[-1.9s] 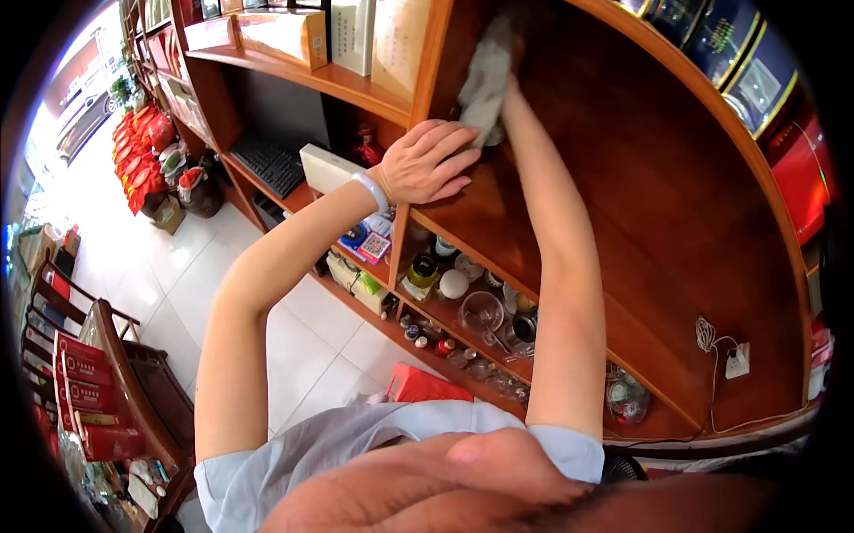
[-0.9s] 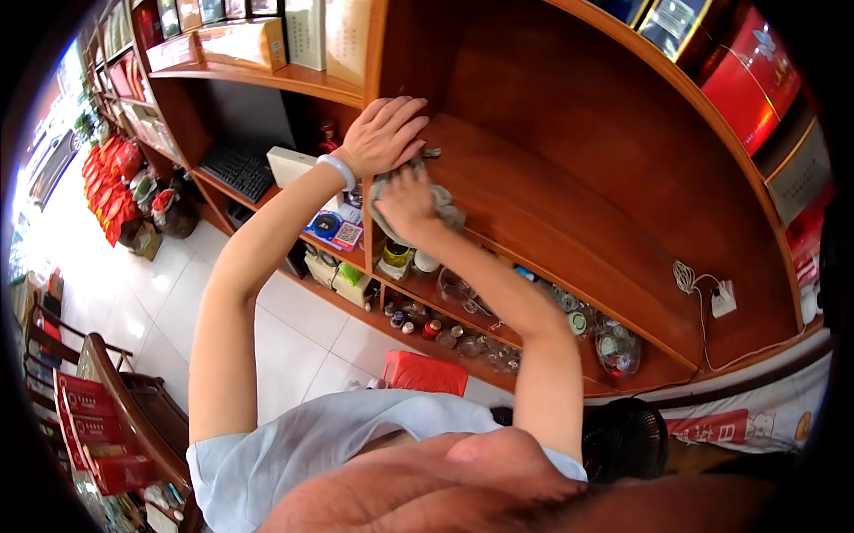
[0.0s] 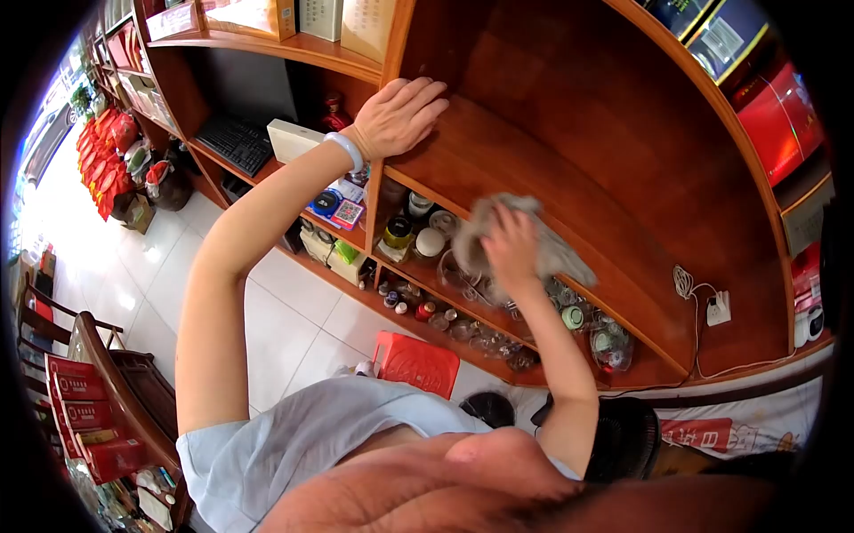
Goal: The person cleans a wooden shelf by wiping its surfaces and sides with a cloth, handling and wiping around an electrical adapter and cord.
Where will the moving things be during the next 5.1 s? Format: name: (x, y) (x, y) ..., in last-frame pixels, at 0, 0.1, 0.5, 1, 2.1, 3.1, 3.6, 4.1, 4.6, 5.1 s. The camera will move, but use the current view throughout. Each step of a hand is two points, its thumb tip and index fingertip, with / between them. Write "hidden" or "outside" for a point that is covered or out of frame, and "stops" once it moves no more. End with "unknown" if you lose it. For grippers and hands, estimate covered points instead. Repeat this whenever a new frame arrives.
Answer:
grey cleaning cloth: (518, 243) (470, 204) (434, 198) (448, 152) (598, 227) (703, 184) (741, 262) (636, 207) (668, 311) (673, 325)
left hand: (433, 119)/(445, 100) (430, 120)/(445, 101) (430, 115)/(445, 97) (415, 146)/(432, 127) (527, 217)/(525, 192) (516, 203)/(509, 179) (518, 204)/(515, 186) (517, 202)/(508, 184) stops
right hand: (486, 241)/(492, 215) (435, 206)/(436, 186) (406, 192)/(409, 170) (442, 128)/(443, 123) (574, 215)/(586, 192) (707, 172)/(709, 162) (759, 252)/(767, 252) (649, 186)/(651, 174) (669, 312)/(671, 311) (668, 318)/(677, 316)

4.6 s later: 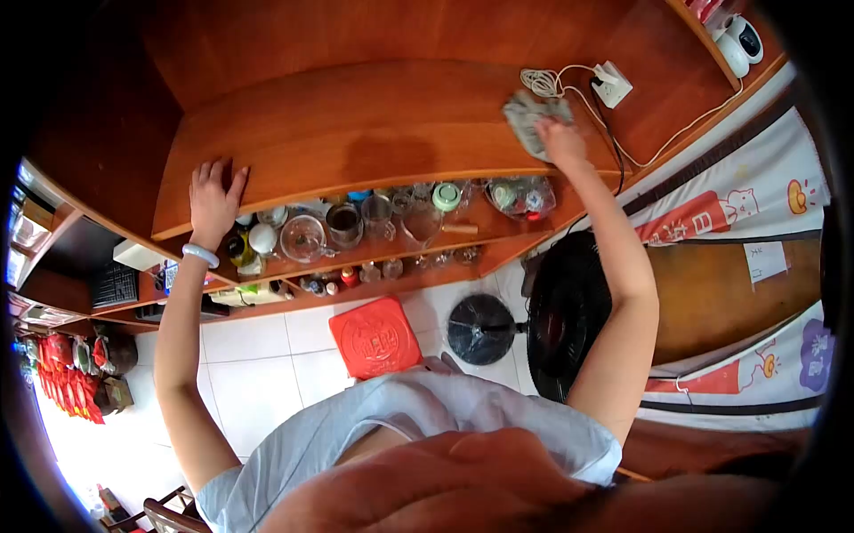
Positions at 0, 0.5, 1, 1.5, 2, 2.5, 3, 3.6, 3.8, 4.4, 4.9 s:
grey cleaning cloth: (534, 123) (554, 133) (554, 131) (425, 148) (532, 144) (601, 149) (583, 143) (525, 101) (488, 69) (476, 69) (476, 68)
coiled white cord: (542, 83) (542, 83) (542, 83) (542, 83) (542, 83) (542, 83) (542, 83) (542, 83) (537, 81) (560, 98) (562, 96)
left hand: (242, 170)/(226, 158) (249, 173)/(229, 159) (249, 173)/(228, 160) (414, 174)/(402, 117) (545, 182)/(541, 143) (610, 179)/(610, 152) (593, 169)/(581, 144) (516, 121)/(520, 102) (483, 77)/(474, 61) stops
right hand: (534, 123)/(540, 120) (541, 130)/(553, 121) (541, 128)/(553, 121) (437, 128)/(433, 106) (688, 242)/(683, 234) (636, 224)/(632, 218) (628, 166)/(633, 156) (566, 111)/(576, 87) (540, 96)/(545, 79) (558, 109)/(565, 99) (563, 92)/(559, 91)

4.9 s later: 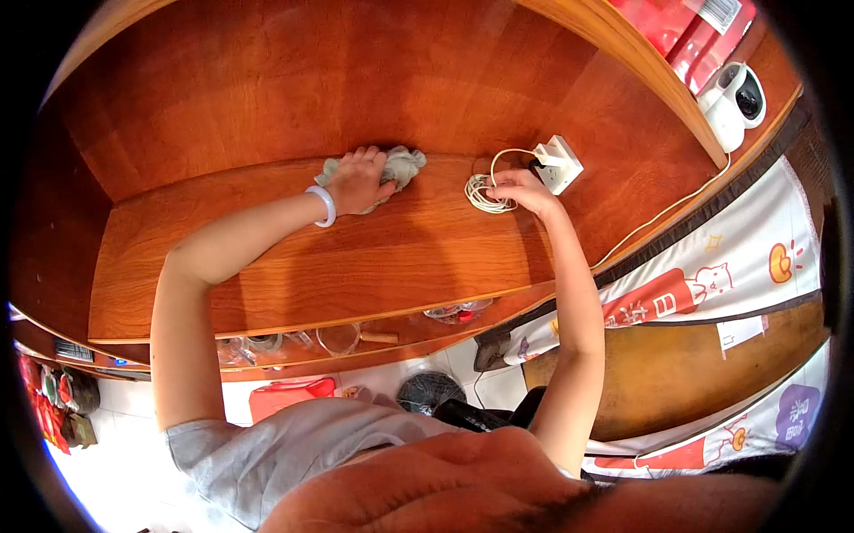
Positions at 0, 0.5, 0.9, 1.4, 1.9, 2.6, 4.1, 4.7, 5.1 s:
grey cleaning cloth: (382, 169) (381, 168) (381, 169) (381, 169) (379, 175) (334, 222) (298, 198) (458, 189) (459, 184)
coiled white cord: (488, 193) (483, 190) (486, 189) (483, 192) (484, 187) (577, 202) (584, 214) stops
left hand: (393, 185)/(380, 162) (393, 184)/(379, 159) (393, 186)/(381, 161) (389, 184)/(380, 158) (399, 184)/(395, 155) (354, 231)/(359, 186) (311, 187)/(310, 164) (474, 196)/(468, 171) (476, 185)/(476, 155)
right hand: (488, 191)/(487, 186) (491, 184)/(489, 179) (509, 172)/(509, 169) (503, 186)/(500, 192) (484, 193)/(495, 191) (590, 201)/(593, 207) (594, 213)/(600, 216) stops

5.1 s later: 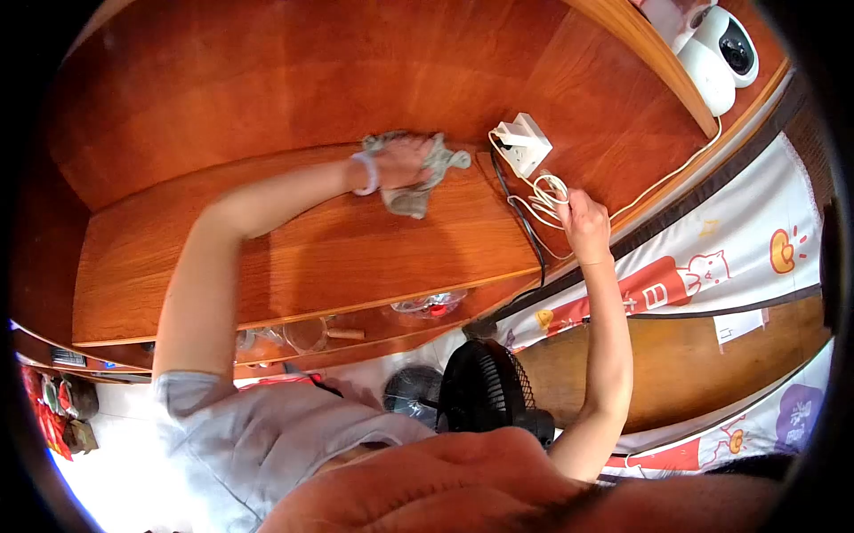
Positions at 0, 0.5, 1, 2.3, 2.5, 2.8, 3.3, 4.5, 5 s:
grey cleaning cloth: (415, 171) (471, 166) (486, 209) (511, 258) (482, 265) (400, 294) (172, 348) (95, 323) (118, 244)
left hand: (432, 171)/(433, 139) (486, 154)/(489, 143) (491, 207)/(495, 201) (529, 282)/(527, 263) (500, 286)/(507, 263) (407, 307)/(424, 270) (191, 341)/(172, 309) (70, 290)/(70, 280) (147, 236)/(147, 215)

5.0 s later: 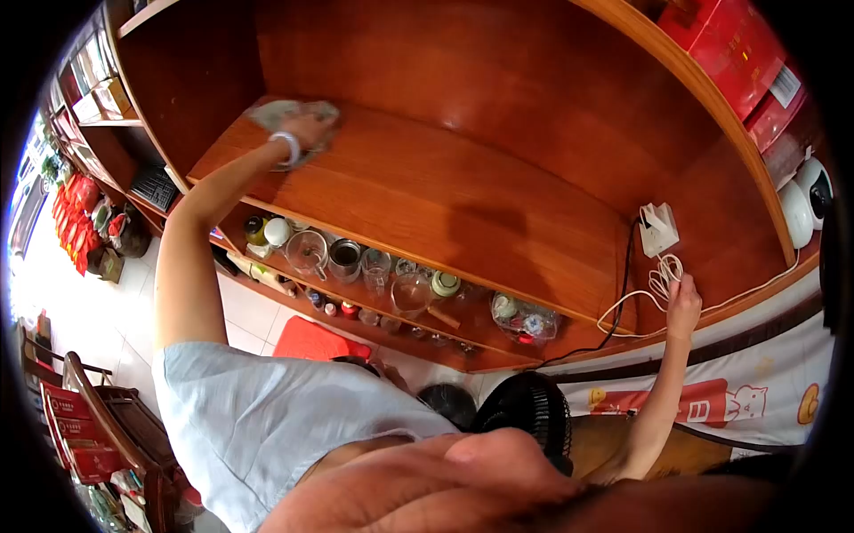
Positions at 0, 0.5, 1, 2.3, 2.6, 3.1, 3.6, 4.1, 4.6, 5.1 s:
grey cleaning cloth: (296, 125) (417, 200) (317, 110) (687, 167) (719, 196) (734, 219) (723, 214) (671, 235) (697, 206) (722, 182)
left hand: (328, 137)/(334, 122) (426, 220)/(440, 196) (327, 97)/(319, 98) (684, 161)/(702, 160) (732, 169)/(731, 146) (733, 225)/(755, 233) (733, 221)/(752, 211) (677, 240)/(692, 255) (702, 202)/(721, 211) (727, 196)/(745, 203)

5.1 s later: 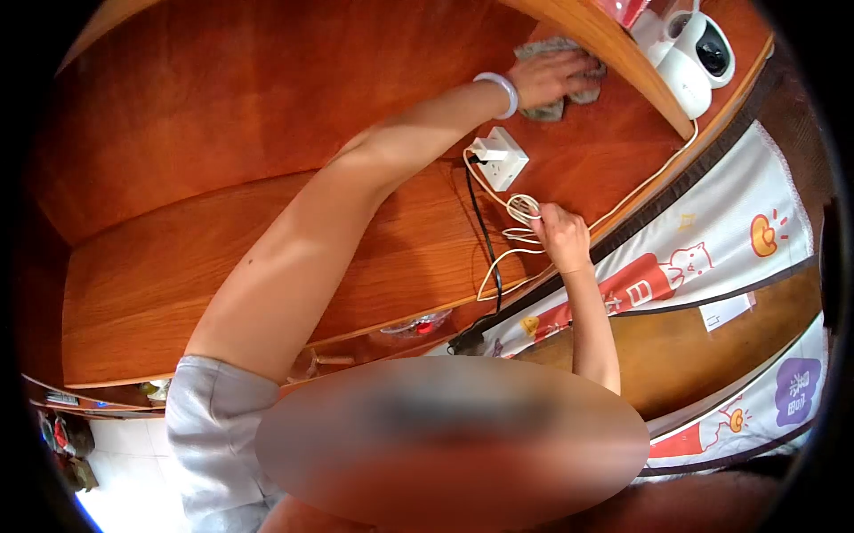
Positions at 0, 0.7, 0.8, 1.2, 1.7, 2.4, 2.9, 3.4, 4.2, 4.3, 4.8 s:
grey cleaning cloth: (555, 77) (452, 61) (335, 60) hidden (140, 76) (387, 177) (434, 178) (425, 190) (425, 208) (429, 210) (414, 186)
left hand: (568, 90)/(596, 88) (429, 6)/outside (311, 19)/outside (40, 197)/(36, 183) (95, 63)/(113, 46) (421, 206)/(427, 172) (470, 176)/(459, 172) (458, 185)/(456, 180) (482, 236)/(501, 235) (485, 246)/(506, 241) (471, 175)/(464, 166)

